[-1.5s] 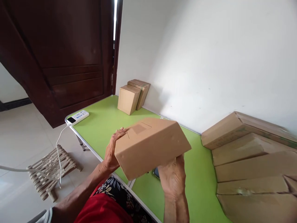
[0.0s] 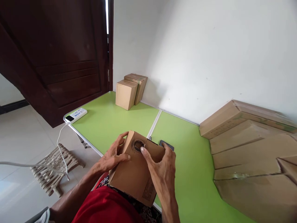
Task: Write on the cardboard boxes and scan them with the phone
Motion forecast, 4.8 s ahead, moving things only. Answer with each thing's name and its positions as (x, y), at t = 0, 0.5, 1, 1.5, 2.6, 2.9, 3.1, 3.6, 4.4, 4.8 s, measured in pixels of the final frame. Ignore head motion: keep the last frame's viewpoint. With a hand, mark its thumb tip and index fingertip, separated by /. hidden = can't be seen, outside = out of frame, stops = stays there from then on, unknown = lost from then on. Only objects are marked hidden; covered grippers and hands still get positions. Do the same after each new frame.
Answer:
flat cardboard box with round hole: (135, 168) (124, 168) (117, 168) (115, 159) (135, 166) (134, 166) (135, 166) (135, 167) (124, 161) (126, 157)
black and silver pen: (150, 138) (150, 138) (150, 138) (147, 144) (149, 150) (150, 151) (159, 155) (153, 144) (148, 130) (146, 130)
left hand: (130, 156)/(129, 133) (124, 145)/(120, 134) (112, 145)/(111, 138) (107, 140)/(107, 137) (128, 150)/(130, 138) (128, 150)/(130, 138) (128, 150)/(130, 139) (128, 151)/(130, 139) (111, 146)/(113, 135) (113, 144)/(112, 136)
right hand: (145, 146)/(164, 141) (132, 148)/(148, 142) (127, 147)/(141, 140) (145, 150)/(150, 157) (140, 143)/(140, 140) (140, 145)/(139, 146) (146, 148)/(145, 152) (142, 138)/(142, 140) (142, 135)/(146, 134) (145, 135)/(149, 139)

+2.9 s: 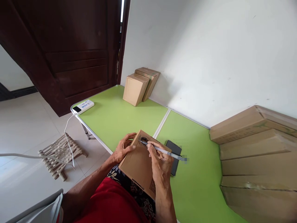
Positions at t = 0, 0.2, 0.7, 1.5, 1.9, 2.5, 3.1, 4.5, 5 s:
flat cardboard box with round hole: (141, 163) (141, 163) (142, 163) (130, 157) (132, 153) (137, 156) (166, 157) (152, 156) (134, 139)
black and silver pen: (164, 151) (172, 157) (166, 144) (158, 127) (158, 131) stops
smartphone: (174, 156) (174, 156) (174, 156) (174, 156) (174, 156) (174, 154) (245, 208) (181, 170) (176, 146)
left hand: (136, 147)/(137, 135) (136, 147)/(137, 135) (136, 147)/(138, 135) (118, 141)/(120, 130) (120, 139)/(119, 130) (128, 145)/(125, 133) (155, 145)/(153, 135) (153, 149)/(154, 138) (123, 134)/(124, 130)
right hand: (150, 143)/(148, 143) (155, 147)/(153, 150) (152, 137)/(151, 138) (149, 132)/(152, 132) (153, 133)/(156, 137) (158, 156)/(178, 161) (230, 208)/(227, 202) (172, 177)/(171, 174) (174, 145)/(173, 148)

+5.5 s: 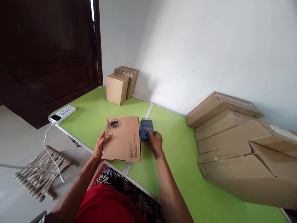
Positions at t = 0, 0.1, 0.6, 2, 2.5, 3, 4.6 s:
flat cardboard box with round hole: (122, 139) (123, 139) (125, 139) (274, 208) hidden hidden (249, 194)
plain taped cardboard box with torn corner: (117, 89) (117, 89) (117, 89) (117, 89) (117, 89) hidden (142, 138)
left hand: (110, 136)/(111, 131) (110, 137)/(111, 131) (114, 137)/(114, 133) (231, 210)/(226, 183) (123, 90)/(111, 86) unknown

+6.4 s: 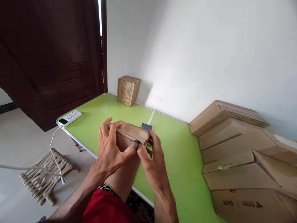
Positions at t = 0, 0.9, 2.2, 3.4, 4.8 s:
plain taped cardboard box with torn corner: (128, 158) (112, 153) (119, 151) (119, 155) (118, 155)
black and silver pen: hidden hidden hidden (165, 147) (157, 157)
left hand: (133, 142)/(123, 127) (114, 131)/(108, 122) (122, 131)/(118, 122) (125, 134)/(121, 124) (124, 135)/(120, 123)
right hand: (138, 142)/(146, 129) (126, 127)/(129, 118) unknown

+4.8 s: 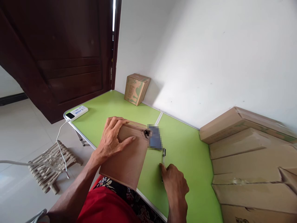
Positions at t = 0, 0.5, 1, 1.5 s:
black and silver pen: (163, 160) (166, 153) hidden hidden
smartphone: (155, 138) (154, 131) (152, 138) (172, 164)
right hand: (163, 162)/(163, 171) (149, 138)/(155, 136) (146, 140)/(153, 140) (170, 163)/(170, 154)

